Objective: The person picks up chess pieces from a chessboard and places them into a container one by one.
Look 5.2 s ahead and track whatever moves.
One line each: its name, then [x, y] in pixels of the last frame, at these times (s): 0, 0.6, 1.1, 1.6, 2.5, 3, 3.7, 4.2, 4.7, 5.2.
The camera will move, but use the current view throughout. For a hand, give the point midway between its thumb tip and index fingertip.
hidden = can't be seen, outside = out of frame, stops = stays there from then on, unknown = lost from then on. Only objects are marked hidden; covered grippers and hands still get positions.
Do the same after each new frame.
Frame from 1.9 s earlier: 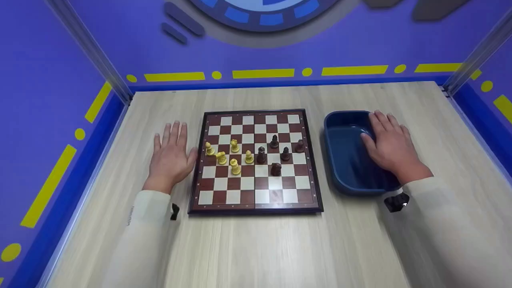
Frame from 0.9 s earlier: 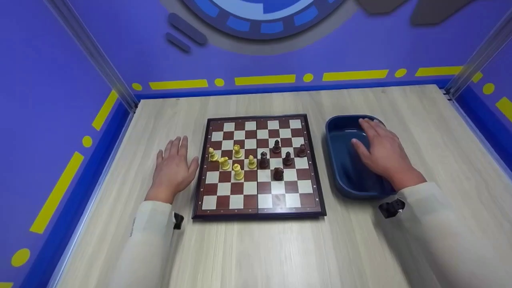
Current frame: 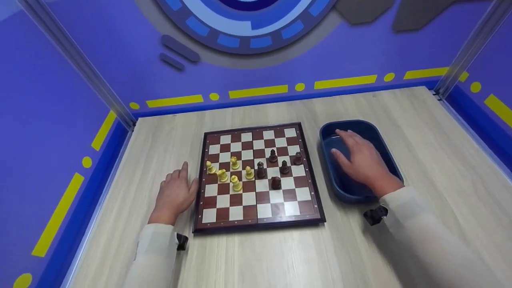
left hand: [194, 173] [198, 179] [204, 184] [205, 183] [205, 186] [206, 188] [205, 190] [207, 190] [206, 191] [205, 193]
right hand: [337, 144] [329, 147] [326, 149] [319, 150] [311, 148] [303, 147] [295, 157] stops

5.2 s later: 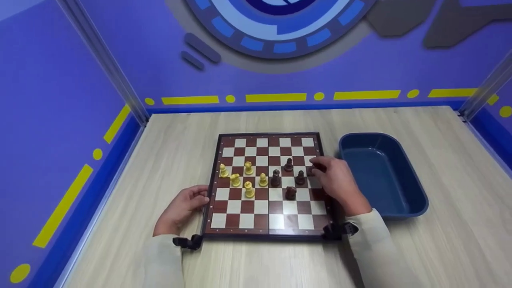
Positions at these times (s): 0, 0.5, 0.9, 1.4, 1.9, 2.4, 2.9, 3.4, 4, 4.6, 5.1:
dark brown chess pawn: [311, 171] [318, 168] [327, 164] [332, 162] [336, 162] [342, 162] [348, 161] [356, 159] [363, 162] [365, 169] [362, 193]
left hand: [215, 197] [213, 198] [212, 198] [214, 205] [212, 210] [215, 206] [216, 188] [216, 193] stops
right hand: [315, 168] [321, 164] [330, 161] [336, 158] [339, 158] [345, 158] [351, 156] [359, 155] [366, 158] [367, 163] [362, 162]

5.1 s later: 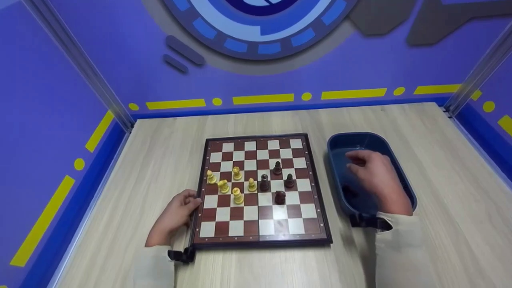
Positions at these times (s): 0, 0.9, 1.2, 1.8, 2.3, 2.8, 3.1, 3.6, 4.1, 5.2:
right hand: [350, 163] [331, 166] [325, 169] [313, 176] [303, 182] [294, 187] [289, 190] [284, 193] [281, 196] [286, 188]

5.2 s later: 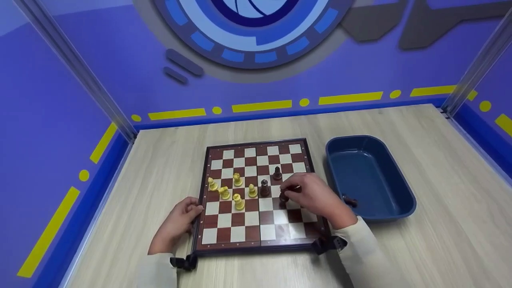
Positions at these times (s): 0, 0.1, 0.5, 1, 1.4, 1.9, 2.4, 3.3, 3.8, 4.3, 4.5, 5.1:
dark brown chess knight: [284, 197] [285, 195] [290, 189] [300, 181] [310, 176] [323, 170] [335, 168] [348, 167] [349, 168] [350, 172] [350, 173] [360, 183]
right hand: [285, 193] [287, 192] [294, 187] [305, 179] [315, 173] [329, 167] [341, 164] [352, 164] [353, 165] [353, 169] stops

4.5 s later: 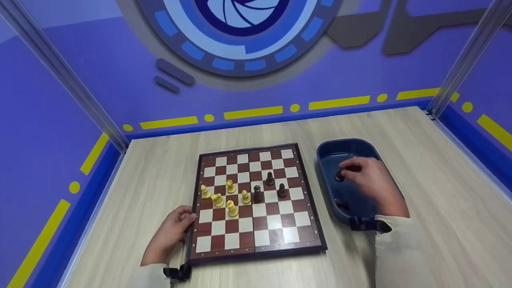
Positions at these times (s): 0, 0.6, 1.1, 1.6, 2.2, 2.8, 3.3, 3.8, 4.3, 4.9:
dark brown chess knight: [340, 175] [350, 185] stops
right hand: [343, 173] [344, 173] [337, 174] [330, 174] [318, 173] [303, 170] [293, 174] [284, 182] [283, 188] [283, 190]

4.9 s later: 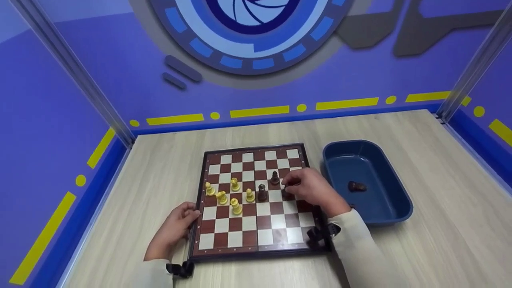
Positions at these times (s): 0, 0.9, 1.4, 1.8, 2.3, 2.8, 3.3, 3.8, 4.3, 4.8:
dark brown chess bishop: [286, 191] [293, 183] [300, 179] [304, 177] [311, 173] [321, 170] [330, 167] [337, 167] [343, 167] [348, 167]
right hand: [288, 190] [294, 181] [302, 177] [306, 175] [313, 170] [324, 166] [334, 163] [339, 163] [345, 164] [349, 164]

